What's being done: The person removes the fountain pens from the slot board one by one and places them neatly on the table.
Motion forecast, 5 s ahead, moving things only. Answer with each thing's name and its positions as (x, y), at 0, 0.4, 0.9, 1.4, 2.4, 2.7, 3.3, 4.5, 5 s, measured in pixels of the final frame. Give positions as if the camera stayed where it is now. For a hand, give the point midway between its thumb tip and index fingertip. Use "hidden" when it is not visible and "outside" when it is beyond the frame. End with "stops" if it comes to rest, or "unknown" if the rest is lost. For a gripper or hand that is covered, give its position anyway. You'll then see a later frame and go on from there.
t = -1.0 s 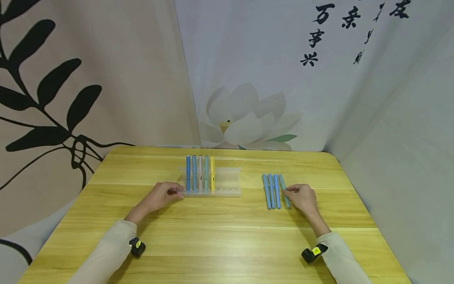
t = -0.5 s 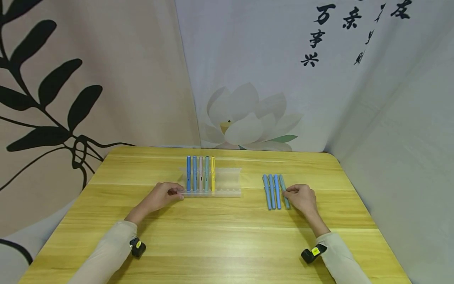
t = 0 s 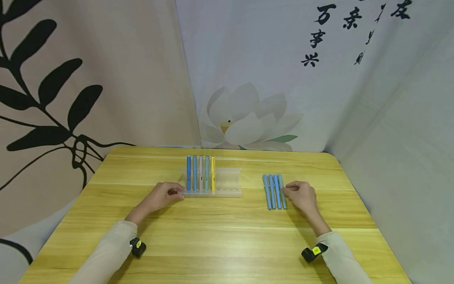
yellow fountain pen: (213, 174) (213, 174) (213, 174) (213, 174) (213, 175) (213, 175) (214, 173) (242, 168) (258, 169)
right hand: (279, 187) (271, 180) (251, 178) (231, 177) (208, 176) (208, 177) (208, 175) (236, 169) (252, 170)

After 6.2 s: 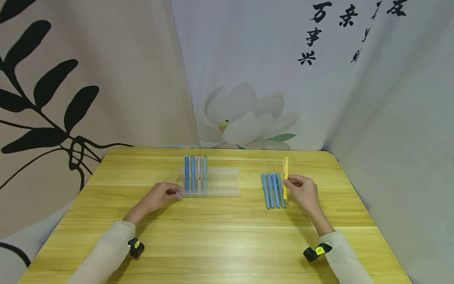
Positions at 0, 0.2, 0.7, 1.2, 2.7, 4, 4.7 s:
yellow fountain pen: (286, 178) (288, 181) (291, 187) (289, 189) (285, 190) stops
right hand: (280, 178) (282, 181) (286, 186) (284, 187) (284, 185) (245, 174) (223, 176)

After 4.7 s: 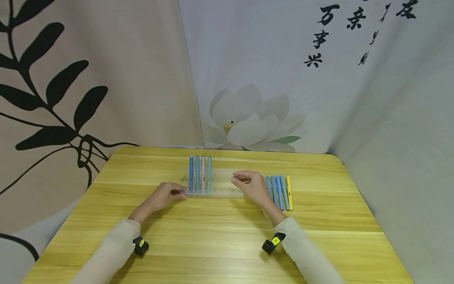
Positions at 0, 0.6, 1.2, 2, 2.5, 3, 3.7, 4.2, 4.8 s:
mint green fountain pen: (209, 174) (209, 174) (209, 174) (210, 174) (211, 170) (221, 169) (237, 169) (251, 172) (269, 174)
right hand: (227, 177) (215, 179) (205, 177) (205, 178) (207, 172) (215, 171) (232, 172) (246, 175) (263, 177)

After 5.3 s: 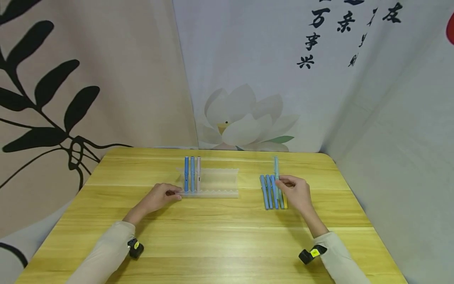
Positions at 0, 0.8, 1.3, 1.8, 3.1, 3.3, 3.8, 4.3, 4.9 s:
mint green fountain pen: (277, 177) (290, 184) (292, 188) (290, 190) stops
right hand: (272, 179) (286, 186) (289, 188) (287, 191) (266, 173) (257, 171) (235, 171) (217, 174) (202, 178)

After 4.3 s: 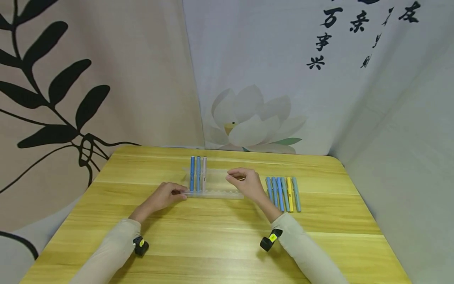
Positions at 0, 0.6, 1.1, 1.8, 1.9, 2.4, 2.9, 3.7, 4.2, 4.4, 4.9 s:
pale pink fountain pen: (204, 174) (204, 174) (204, 174) (204, 175) (204, 175) (205, 172) (212, 170) (231, 172) (247, 173) (253, 174) (268, 175)
right hand: (222, 175) (207, 178) (200, 178) (199, 180) (199, 180) (200, 175) (207, 174) (225, 176) (241, 177) (247, 177) (262, 178)

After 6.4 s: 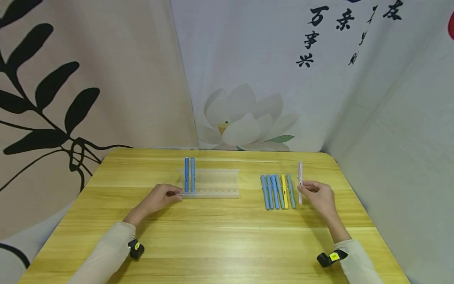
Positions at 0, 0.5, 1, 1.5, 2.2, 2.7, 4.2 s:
pale pink fountain pen: (300, 183) (301, 188) (299, 189) (299, 190) (298, 191) stops
right hand: (295, 185) (297, 189) (296, 189) (295, 191) (294, 191) (293, 186) (224, 183)

